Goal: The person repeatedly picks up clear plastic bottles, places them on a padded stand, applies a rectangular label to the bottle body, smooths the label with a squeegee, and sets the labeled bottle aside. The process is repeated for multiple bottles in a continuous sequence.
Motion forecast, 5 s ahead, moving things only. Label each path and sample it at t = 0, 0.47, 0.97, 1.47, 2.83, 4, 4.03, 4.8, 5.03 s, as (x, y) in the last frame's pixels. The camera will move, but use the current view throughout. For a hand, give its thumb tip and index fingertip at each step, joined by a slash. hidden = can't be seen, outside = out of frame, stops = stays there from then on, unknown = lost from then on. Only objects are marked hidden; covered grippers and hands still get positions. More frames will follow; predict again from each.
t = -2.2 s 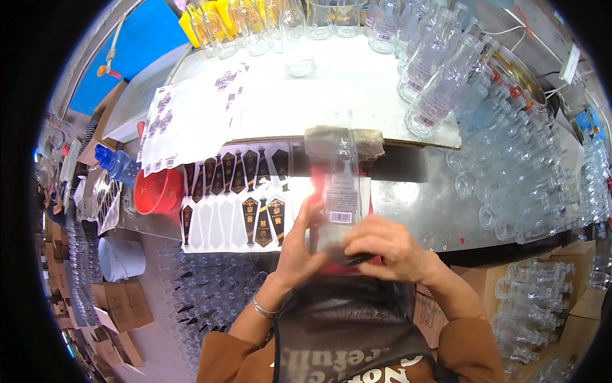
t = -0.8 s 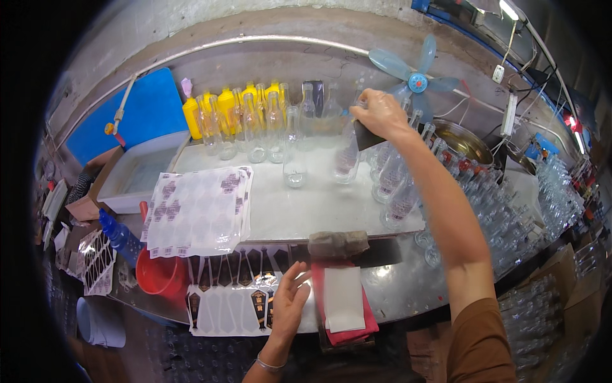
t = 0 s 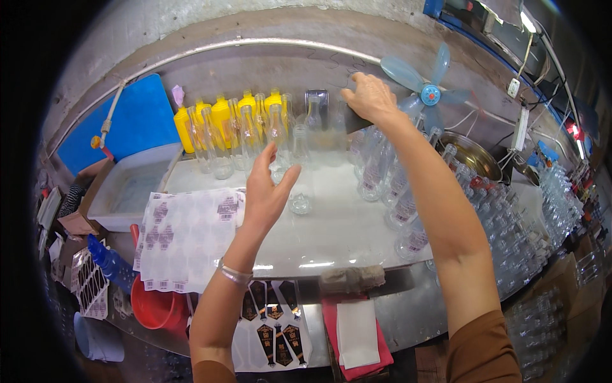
clear bottle: (337, 123) (345, 127) (354, 181) (336, 284) (349, 310) (358, 319) (358, 319) (358, 314) (358, 314)
black squeegee card: (357, 120) (354, 139) (351, 170) (394, 299) (381, 361) hidden hidden (401, 359) (391, 345)
black and gold tie-shaped label: (266, 340) (266, 340) (266, 340) (266, 340) (266, 340) (260, 339) (260, 340) (372, 363) (362, 335)
left hand: (296, 169)/(272, 146) (310, 161)/(297, 148) (280, 152)/(269, 141) (308, 284)/(331, 270) (360, 358)/(344, 331) (264, 367)/(266, 359) (263, 367)/(265, 359) (330, 364)/(329, 327) (363, 338)/(338, 302)
right hand: (345, 96)/(357, 84) (334, 110)/(344, 102) (354, 121)/(370, 109) (395, 254)/(395, 234) (368, 339)/(367, 320) (367, 354)/(361, 349) (367, 354)/(362, 349) (378, 361)/(373, 357) (365, 323)/(364, 317)

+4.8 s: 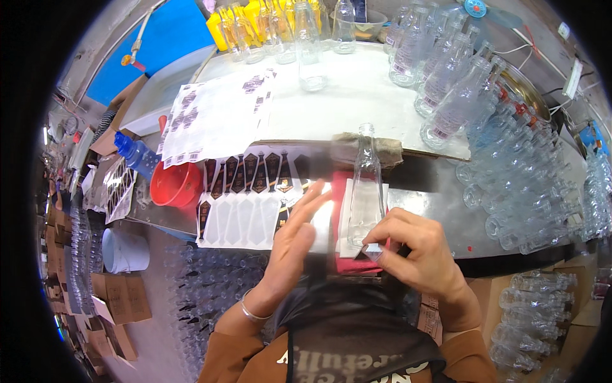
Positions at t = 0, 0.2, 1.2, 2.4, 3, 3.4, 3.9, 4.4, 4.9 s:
black squeegee card: (402, 251) (397, 237) (386, 256) (396, 255) (395, 255) (399, 235) (395, 226) (400, 224) (395, 156)
black and gold tie-shaped label: (369, 252) (371, 220) (365, 206) (367, 208) stops
left hand: (313, 226)/(330, 193) (369, 223)/(348, 172) (363, 198)/(368, 165) (360, 220)/(349, 184) (358, 219)/(348, 184) (361, 222)/(348, 185) stops
right hand: (374, 245)/(369, 237) (372, 199)/(373, 195) (362, 220)/(381, 180) (374, 219)/(379, 184) (373, 220)/(378, 185) (389, 195)/(388, 165) (392, 193)/(376, 164) (396, 180)/(387, 157) (394, 153)/(389, 136)

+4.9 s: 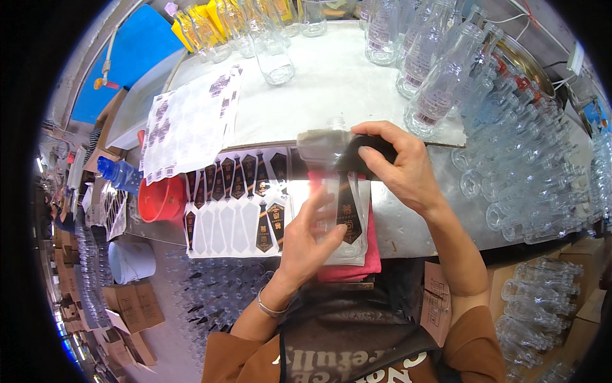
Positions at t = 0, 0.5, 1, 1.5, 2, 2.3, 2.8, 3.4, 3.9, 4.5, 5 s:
black squeegee card: (368, 153) (384, 182) (377, 216) (379, 215) (373, 149) (359, 140) (371, 130) (367, 165) hidden hidden (359, 209)
left hand: (343, 229)/(322, 186) (326, 197)/(318, 173) (333, 165)/(337, 170) (336, 165)/(338, 170) (343, 173)/(335, 168) (342, 173)/(335, 168) (342, 167)/(335, 169) (322, 153)/(329, 167) (314, 220)/(303, 183) (337, 259)/(309, 190) unknown
right hand: (367, 150)/(360, 130) (378, 147)/(370, 157) (344, 168)/(350, 177) (357, 160)/(350, 174) (376, 146)/(369, 126) (360, 140)/(349, 120) (376, 130)/(368, 110) (374, 160)/(369, 140) (348, 238)/(338, 234) (362, 244)/(350, 232) (374, 240)/(365, 231)

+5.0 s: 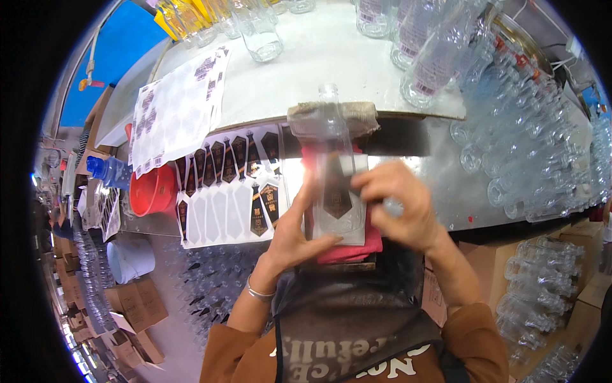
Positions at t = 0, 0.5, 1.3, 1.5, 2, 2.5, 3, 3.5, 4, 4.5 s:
black squeegee card: (358, 184) (347, 125) (390, 176) (395, 191) (385, 210) (391, 228) (379, 234) (394, 232) (409, 231) (411, 239)
black and gold tie-shaped label: (340, 188) (342, 186) (341, 191) (342, 190) (345, 188) (342, 180) stops
clear barcode label with purple print: (150, 118) (150, 118) (150, 118) (150, 118) (150, 118) (150, 118) (150, 118) (150, 118) (167, 129) (173, 139)
right hand: (375, 216)/(365, 207) (361, 122)/(351, 100) (399, 146)/(383, 152) (396, 158)/(381, 166) (377, 171)/(363, 175) (372, 186)/(355, 185) (369, 208)/(371, 185) (377, 219)/(381, 189) (401, 204)/(404, 180) (404, 212)/(406, 191)

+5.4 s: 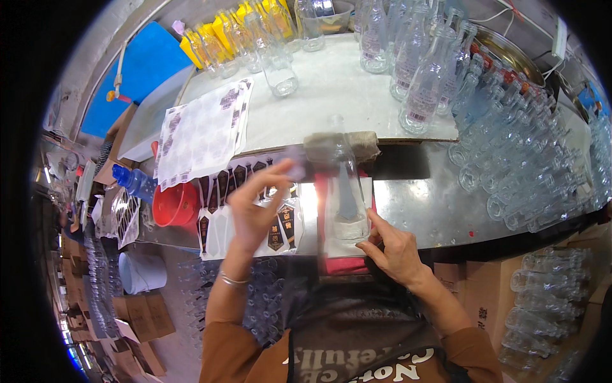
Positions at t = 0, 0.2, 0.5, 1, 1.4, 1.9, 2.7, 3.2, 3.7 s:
black squeegee card: (398, 242) (395, 241) (389, 237) (385, 237) (382, 239) (384, 232) (387, 221) (345, 177) (331, 218)
clear barcode label with purple print: (293, 165) (340, 183) (349, 195) (350, 200) (351, 199) (349, 199) (351, 201) (356, 203) hidden
left hand: (281, 184)/(281, 179) (338, 212)/(340, 209) (343, 211)/(342, 182) (344, 212)/(343, 176) (345, 214)/(345, 178) (347, 215)/(344, 178) (346, 216)/(345, 179) (355, 247)/(320, 183) (360, 247)/(307, 187)
right hand: (360, 245)/(369, 210) (363, 244)/(369, 210) (366, 203)/(367, 187) (357, 203)/(361, 188) (358, 206)/(361, 189) unknown

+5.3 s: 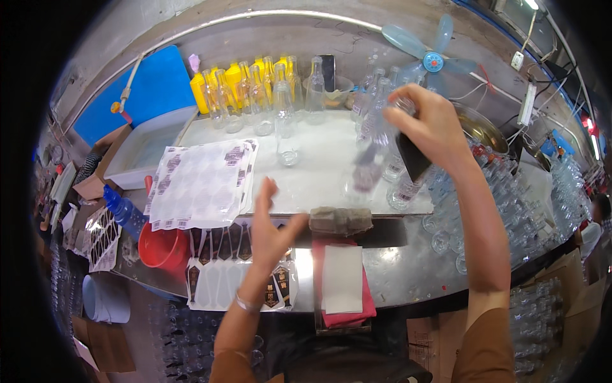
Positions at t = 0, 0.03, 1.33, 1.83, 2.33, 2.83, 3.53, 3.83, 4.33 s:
clear bottle: (286, 127) (286, 127) (340, 259) stops
black squeegee card: (412, 156) (409, 145) (369, 303) (379, 304) (389, 304) (388, 300) (364, 272) (365, 271) (376, 309)
black and gold tie-shaped label: (271, 292) (271, 292) (271, 292) (271, 292) (258, 290) (349, 268) (348, 272) (346, 273) (343, 271)
clear barcode label with purple print: (368, 168) (368, 163) (370, 151) stops
left hand: (308, 222)/(268, 182) (300, 200)/(260, 164) (343, 288)/(325, 252) (309, 300)/(299, 272) (248, 288)/(256, 291) (343, 284)/(346, 280) (343, 271)/(341, 240) (339, 270)/(333, 235) (344, 288)/(323, 250)
right hand: (386, 123)/(392, 112) (388, 104)/(395, 95) (358, 273)/(350, 258) (366, 277)/(360, 265) (377, 277)/(371, 269) (376, 269)/(369, 262) (346, 238)/(344, 238) (348, 243)/(346, 236) (354, 281)/(350, 259)

